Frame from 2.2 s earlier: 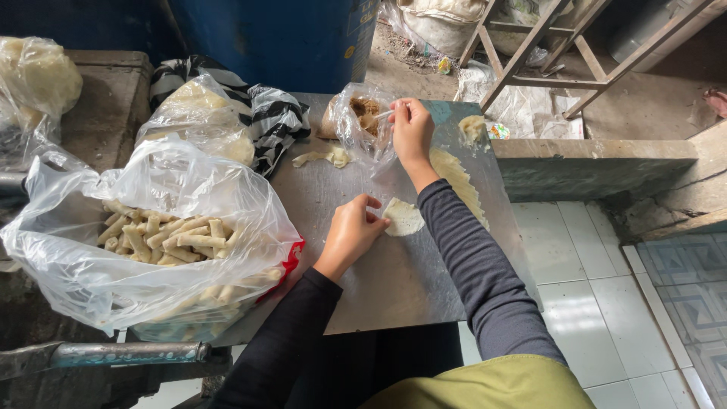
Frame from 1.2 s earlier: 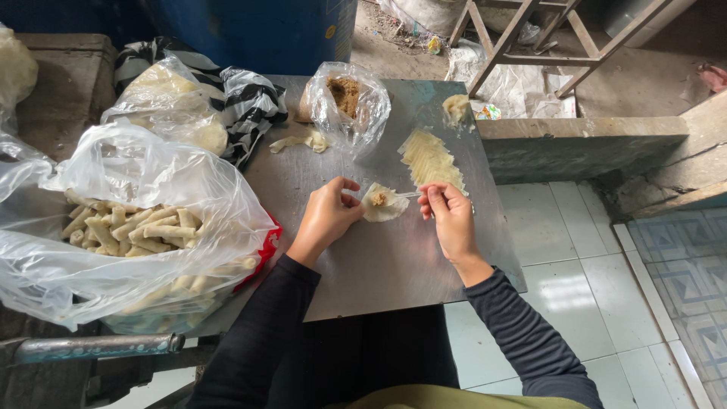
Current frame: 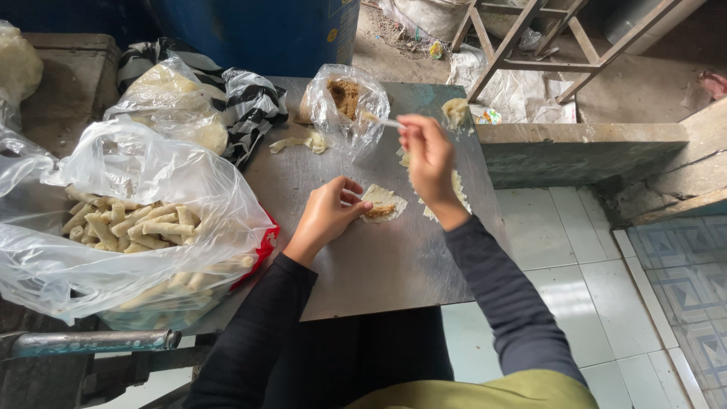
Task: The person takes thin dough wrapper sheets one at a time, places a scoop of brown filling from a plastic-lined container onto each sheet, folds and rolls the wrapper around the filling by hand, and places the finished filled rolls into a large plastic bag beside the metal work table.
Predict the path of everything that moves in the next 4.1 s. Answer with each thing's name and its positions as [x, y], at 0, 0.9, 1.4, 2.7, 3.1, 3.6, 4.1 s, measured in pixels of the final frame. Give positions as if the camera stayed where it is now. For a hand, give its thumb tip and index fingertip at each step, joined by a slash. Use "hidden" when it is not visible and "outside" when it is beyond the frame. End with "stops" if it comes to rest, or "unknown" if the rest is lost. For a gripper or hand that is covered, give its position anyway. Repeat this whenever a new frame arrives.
small plastic spoon: [382, 120] [357, 123] stops
left hand: [367, 205]/[357, 192] [377, 212]/[373, 197] [377, 209]/[374, 196] [376, 214]/[373, 199] [373, 218]/[375, 213] [377, 203]/[369, 198] [374, 206]/[371, 206]
right hand: [407, 128]/[398, 119] [401, 205]/[403, 200] [402, 208]/[412, 193] [389, 213]/[385, 200] [386, 217]/[382, 206] [384, 200]/[382, 195] [386, 206]/[385, 202]

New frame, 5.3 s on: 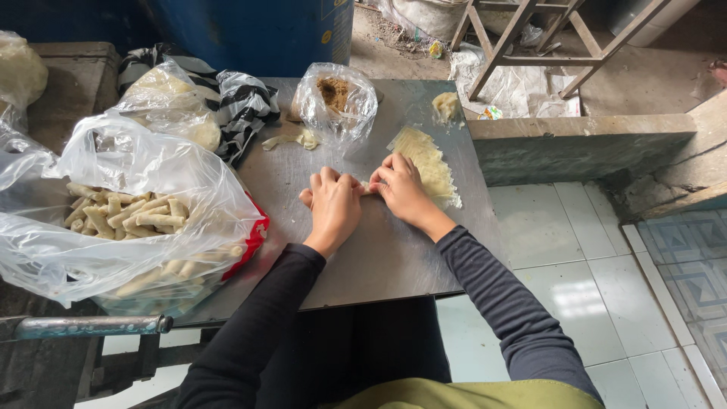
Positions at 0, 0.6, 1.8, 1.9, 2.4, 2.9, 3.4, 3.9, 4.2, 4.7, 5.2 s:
small plastic spoon: [344, 120] [344, 120] [344, 120] [344, 120] [344, 120] [344, 120] [344, 120] [343, 92] [352, 101] [364, 99] [385, 192]
thin dough wrapper: hidden [428, 203] [440, 201] [434, 198] [432, 195] [443, 153] [371, 199] stops
left hand: [359, 190]/[356, 187] [365, 180]/[355, 175] [409, 203]/[413, 194] [411, 197]/[415, 188] [421, 197]/[420, 187] [394, 186]/[397, 181] [353, 199]/[344, 187] [348, 197]/[342, 185] stops
right hand: [370, 187]/[374, 184] [402, 140]/[406, 138] [436, 211]/[441, 195] [431, 201]/[432, 192] [431, 197]/[432, 191] [440, 148]/[441, 145] [365, 125]/[373, 106] [350, 85]/[351, 85] [360, 87]/[356, 92] [389, 90]/[383, 92] [406, 183]/[399, 184]

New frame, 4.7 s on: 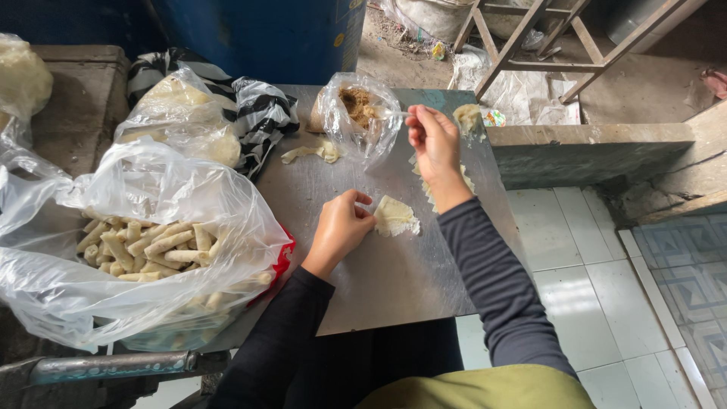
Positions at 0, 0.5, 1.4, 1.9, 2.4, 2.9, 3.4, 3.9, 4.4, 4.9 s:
small plastic spoon: [390, 112] [408, 208] [382, 112] [358, 120] stops
thin dough wrapper: [395, 217] [396, 219] [400, 218] [398, 216] [392, 213] [392, 211] [392, 206] [390, 211] [392, 210] [386, 192]
left hand: [371, 220]/[366, 202] [373, 220]/[367, 201] [380, 218]/[379, 204] [388, 225]/[386, 225] [386, 237]/[384, 228] [386, 214]/[385, 212] [387, 220]/[384, 221] [388, 217]/[386, 216] [388, 215]/[386, 211] [376, 177]/[371, 169]
right hand: [420, 105]/[413, 107] [434, 202]/[426, 202] [403, 133]/[394, 112] [416, 224]/[423, 219] [400, 231]/[394, 220] [400, 211]/[398, 208] [403, 219]/[401, 214] [399, 217]/[402, 211] [397, 214]/[400, 207] [386, 180]/[392, 176]

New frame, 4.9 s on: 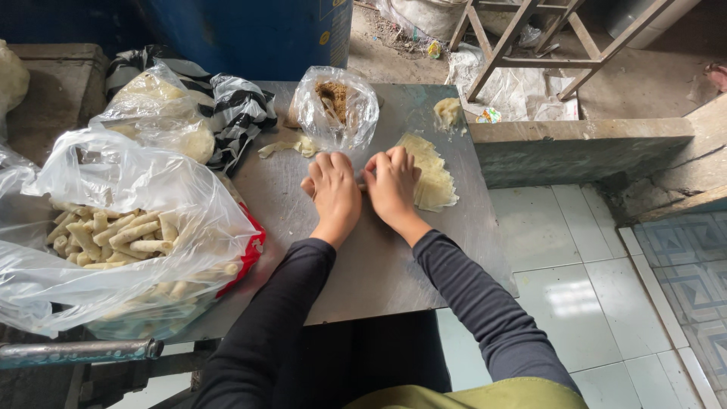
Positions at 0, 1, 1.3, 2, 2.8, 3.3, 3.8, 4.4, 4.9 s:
small plastic spoon: [334, 115] [334, 115] [334, 115] [334, 115] [334, 115] [334, 115] [327, 94] [357, 98] [361, 200]
thin dough wrapper: hidden [434, 201] [425, 200] [446, 176] [352, 205] [343, 206] stops
thin dough wrapper: hidden hidden hidden hidden [377, 160] [341, 198] stops
left hand: [352, 170]/[346, 163] [143, 219]/[112, 214] [409, 220]/[414, 212] [419, 203]/[416, 195] [326, 203]/[329, 196] [327, 204]/[323, 196] [332, 205]/[321, 200] [316, 206]/[318, 195] [314, 208]/[315, 195]
right hand: [363, 174]/[369, 170] [435, 198]/[435, 188] [430, 216]/[437, 201] [447, 169]/[447, 165] [391, 165]/[390, 162] [356, 145]/[359, 130] [327, 94]/[327, 85] [384, 83]/[374, 87] [393, 185]/[380, 189]

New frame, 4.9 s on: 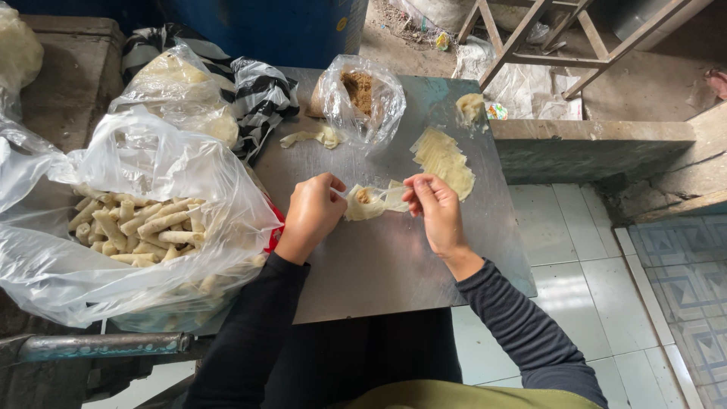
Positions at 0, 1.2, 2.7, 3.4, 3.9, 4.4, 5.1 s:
small plastic spoon: [384, 194] [364, 114] stops
thin dough wrapper: [363, 203] [363, 204] [357, 200] [358, 197] [359, 197] [359, 196] [358, 189]
left hand: [338, 201]/[339, 188] [346, 204]/[345, 188] [352, 206]/[344, 199] [351, 203]/[348, 201] [351, 207]/[349, 206] [359, 207]/[352, 202] [352, 191]/[345, 190]
right hand: [420, 180]/[406, 184] [371, 128]/[378, 94] [365, 218]/[360, 207] [364, 203]/[362, 198] [365, 209]/[368, 203] [362, 199]/[366, 194] [365, 189]/[368, 186]

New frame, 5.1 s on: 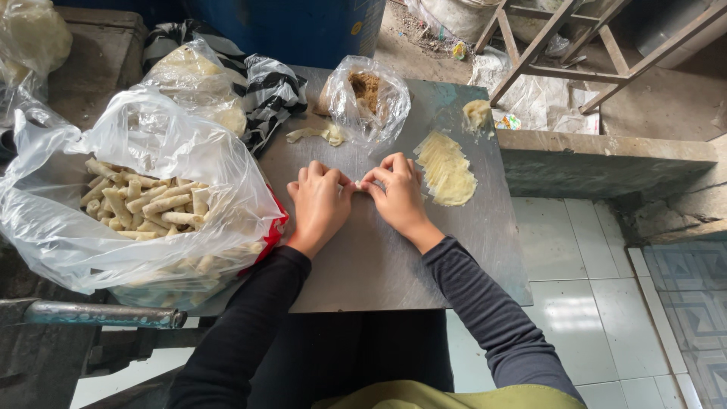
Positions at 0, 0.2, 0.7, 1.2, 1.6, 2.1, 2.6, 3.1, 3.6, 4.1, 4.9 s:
small plastic spoon: [368, 115] [368, 115] [368, 115] [368, 115] [370, 95] [388, 95] [398, 165] [371, 211] [398, 168] [368, 114] [368, 114]
thin dough wrapper: [358, 186] [358, 180] [349, 165] hidden hidden hidden hidden hidden hidden hidden hidden
thin dough wrapper: [403, 193] [403, 193] [392, 200] [362, 198] stops
left hand: [351, 188]/[345, 187] [347, 170]/[338, 166] [357, 162]/[346, 159] [132, 200]/[104, 198] [353, 206]/[334, 200] [354, 195]/[348, 185] [346, 201]/[339, 182] [338, 195]/[337, 180] [343, 197]/[343, 183] [351, 201]/[349, 182] [361, 209]/[354, 201]
right hand: [364, 187]/[367, 184] [362, 173]/[370, 172] [392, 202]/[396, 196] [371, 147]/[375, 138] [370, 99]/[369, 96] [414, 74]/[401, 83] [439, 154]/[427, 161] [394, 221]/[385, 216] [425, 180]/[420, 178] [387, 177]/[393, 165] [369, 212]/[366, 195]

